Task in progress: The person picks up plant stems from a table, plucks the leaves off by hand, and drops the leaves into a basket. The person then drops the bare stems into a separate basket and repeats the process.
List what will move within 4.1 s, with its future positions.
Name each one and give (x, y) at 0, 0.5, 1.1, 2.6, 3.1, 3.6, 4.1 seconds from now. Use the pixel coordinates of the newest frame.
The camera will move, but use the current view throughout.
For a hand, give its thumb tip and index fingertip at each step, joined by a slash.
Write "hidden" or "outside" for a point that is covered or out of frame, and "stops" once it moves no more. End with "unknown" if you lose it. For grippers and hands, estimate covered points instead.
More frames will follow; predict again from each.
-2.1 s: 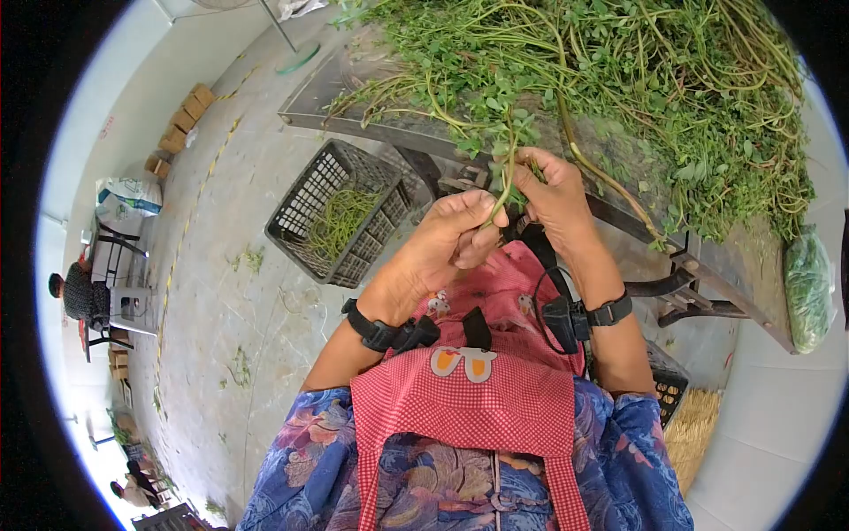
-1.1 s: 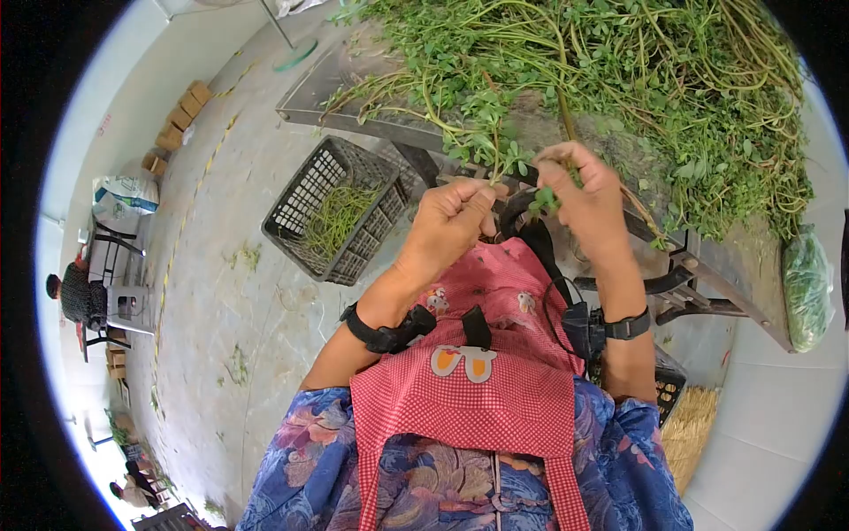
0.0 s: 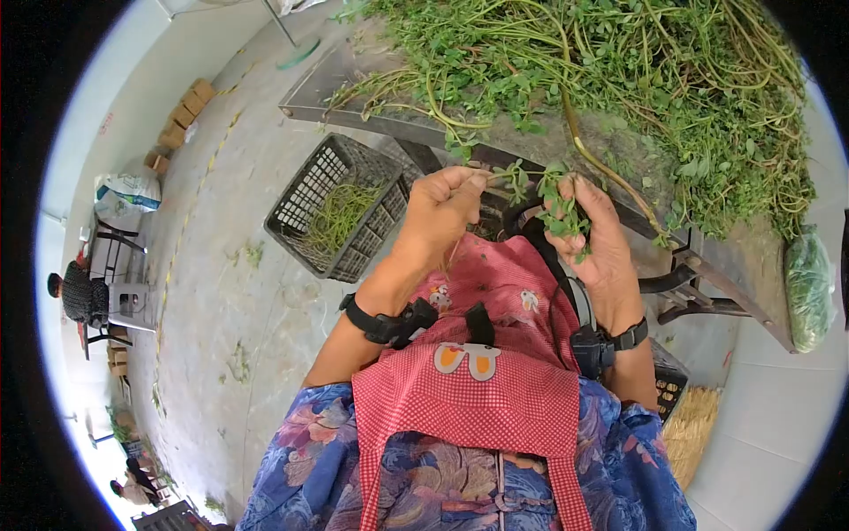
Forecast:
branched leafy plant stem: (488, 178) (498, 186) (521, 206) (523, 206) (435, 216) (455, 192) (506, 209)
bunch of plucked leaves: (562, 219) (554, 221) (547, 236) (554, 238) (555, 261) (527, 271) (540, 259)
left hand: (482, 177)/(492, 175) (492, 186)/(504, 192) (514, 209)/(517, 206) (511, 203)/(505, 211) (411, 128)/(428, 135) (424, 118)/(446, 118) (493, 192)/(504, 186)
right hand: (581, 176)/(569, 193) (564, 182)/(551, 166) (539, 208)/(533, 202) (554, 212)/(552, 212) (544, 238)/(537, 234) (503, 261)/(506, 246) (523, 233)/(517, 238)

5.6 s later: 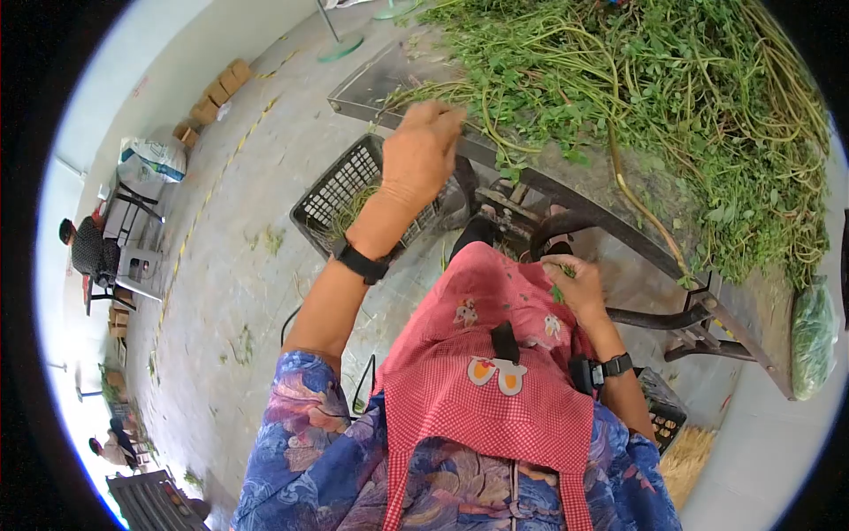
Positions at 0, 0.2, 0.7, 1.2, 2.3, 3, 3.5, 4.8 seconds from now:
curved green plant stem: (486, 112) (488, 113) (523, 94) (563, 143) (565, 202) (553, 204) (571, 220) (576, 231)
bunch of plucked leaves: (561, 283) (557, 285) (572, 275) (605, 243) (596, 256) (624, 281) (614, 272) (603, 265)
left hand: (454, 133)/(464, 117) (495, 122)/(477, 124) (527, 88)/(524, 84) (562, 152)/(569, 151) (559, 218)/(569, 216) (546, 215)/(557, 212) (561, 231)/(567, 232) (566, 244)/(569, 249)
right hand: (547, 267)/(546, 262) (544, 268)/(543, 264) (557, 258)/(555, 253) (591, 224)/(592, 195) (578, 244)/(578, 224) (634, 240)/(623, 244) (622, 232)/(609, 233) (591, 248)/(596, 234)

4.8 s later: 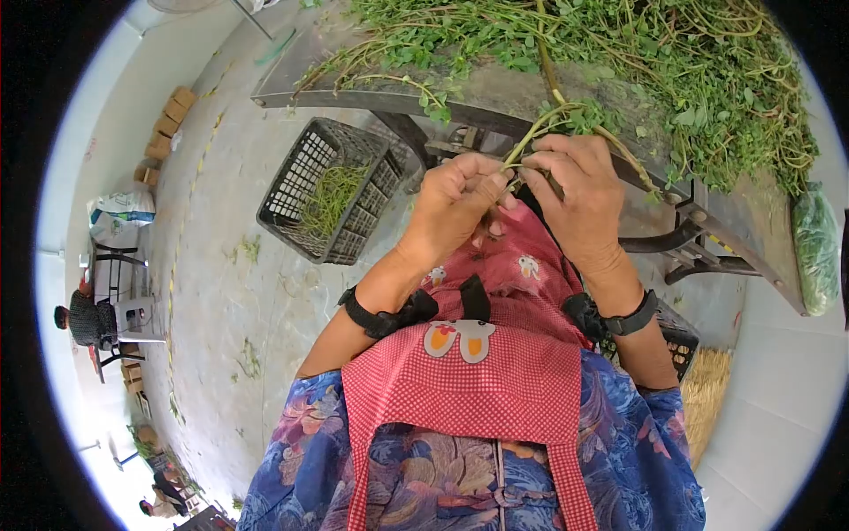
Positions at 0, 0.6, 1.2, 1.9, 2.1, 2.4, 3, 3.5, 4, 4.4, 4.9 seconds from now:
curved green plant stem: (512, 157) (515, 155) (514, 160) (496, 153) (496, 152) (495, 152) (502, 153) (497, 154) (514, 175) (495, 154) (507, 187)
bunch of plucked leaves: (554, 189) hidden hidden hidden (534, 246) (561, 202) (538, 203) (565, 206) (564, 201) (564, 196) (555, 203)
left hand: (504, 174)/(512, 179) (507, 172)/(512, 188) (509, 176)/(505, 192) (495, 165)/(496, 194) (494, 163)/(498, 192) (490, 159)/(508, 180) (497, 159)/(517, 171) (490, 164)/(508, 181) (507, 187)/(517, 198) (496, 164)/(506, 179) (508, 171)/(523, 197)
right hand: (537, 172)/(536, 155) (528, 186)/(520, 162) (526, 188)/(529, 181) (517, 192)/(517, 201) (514, 214)/(526, 214) (552, 163)/(542, 168) (507, 192)/(513, 189) (568, 162)/(555, 160) (536, 153)/(531, 162) (526, 189)/(527, 189) (545, 159)/(526, 148)

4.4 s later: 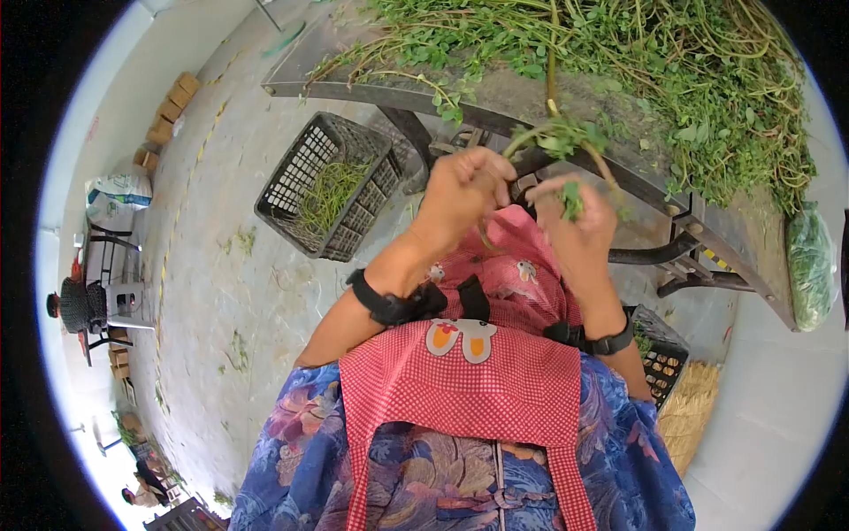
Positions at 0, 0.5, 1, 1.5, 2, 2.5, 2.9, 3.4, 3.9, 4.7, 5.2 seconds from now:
curved green plant stem: (505, 157) (517, 189) (522, 173) (514, 165) (514, 165) (518, 200) (510, 205) (464, 187) hidden hidden hidden
bunch of plucked leaves: (570, 200) (561, 206) (561, 210) (562, 213) (568, 206) (553, 208) (546, 181) (504, 225) (644, 340) hidden hidden
thin sprig with leafy tip: (422, 78) (422, 78) (422, 78) (422, 78) (422, 78) (422, 78) (422, 78) (422, 78) (422, 78) (402, 72) (450, 88)
left hand: (506, 166)/(514, 181) (520, 172)/(532, 199) (516, 172)/(525, 192) (510, 168)/(523, 184) (509, 173)/(520, 187) (512, 207)/(517, 218) (511, 208)/(516, 208) (481, 186)/(483, 181) (365, 184)/(367, 179) (349, 79)/(348, 88) (400, 102)/(398, 102)
right hand: (535, 191)/(535, 192) (554, 164)/(536, 152) (545, 182)/(540, 182) (548, 171)/(537, 174) (561, 172)/(549, 179) (542, 179)/(529, 185) (545, 174)/(541, 193) (479, 240)/(484, 228) (650, 309)/(651, 303) (626, 297)/(624, 290) (552, 246)/(546, 237)

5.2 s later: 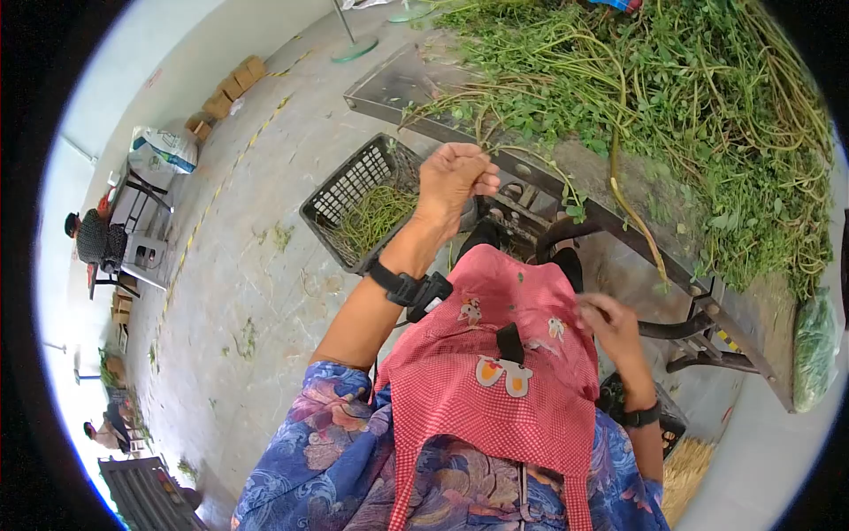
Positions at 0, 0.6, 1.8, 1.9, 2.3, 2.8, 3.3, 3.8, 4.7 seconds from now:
thin sprig with leafy tip: (535, 155) (505, 136) stops
long arching pale plant stem: hidden (449, 97) hidden hidden (590, 113) (575, 145) (564, 149) (546, 163) (560, 184)
left hand: (483, 154)/(480, 152) (408, 113)/(399, 105) outside unknown
right hand: (586, 308)/(581, 299) (518, 271)/(513, 259) (467, 136)/(476, 113) unknown

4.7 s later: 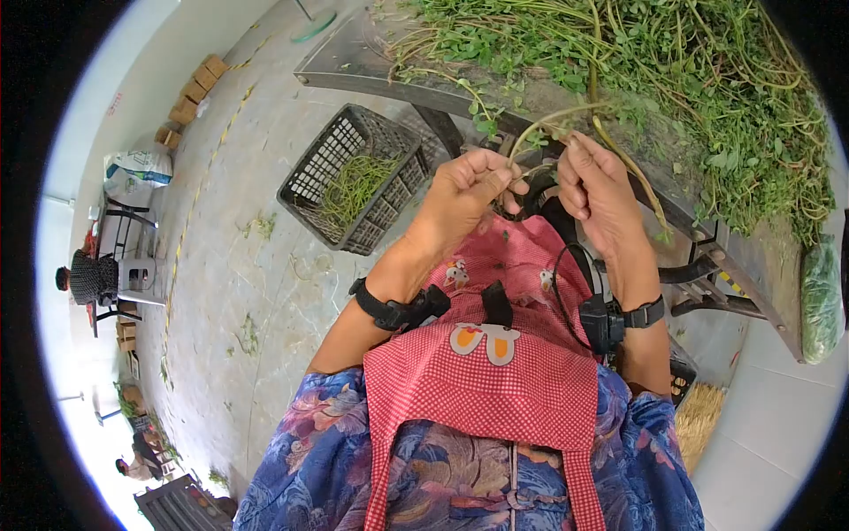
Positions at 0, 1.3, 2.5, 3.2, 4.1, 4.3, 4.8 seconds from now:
long arching pale plant stem: (533, 127) (540, 140) (521, 144) (519, 143) (517, 107) (535, 128) (545, 151)
left hand: (509, 172)/(517, 174) (499, 164)/(505, 168) (478, 164)/(482, 167) (473, 164)/(478, 169) (482, 151)/(489, 157) (497, 170)/(505, 172) (513, 180)/(521, 187)
right hand: (570, 144)/(551, 139) (618, 141)/(593, 150) (531, 189)/(527, 208) (529, 197)/(525, 203) (509, 276)/(506, 286) (549, 207)/(539, 231) (542, 220)/(531, 237)

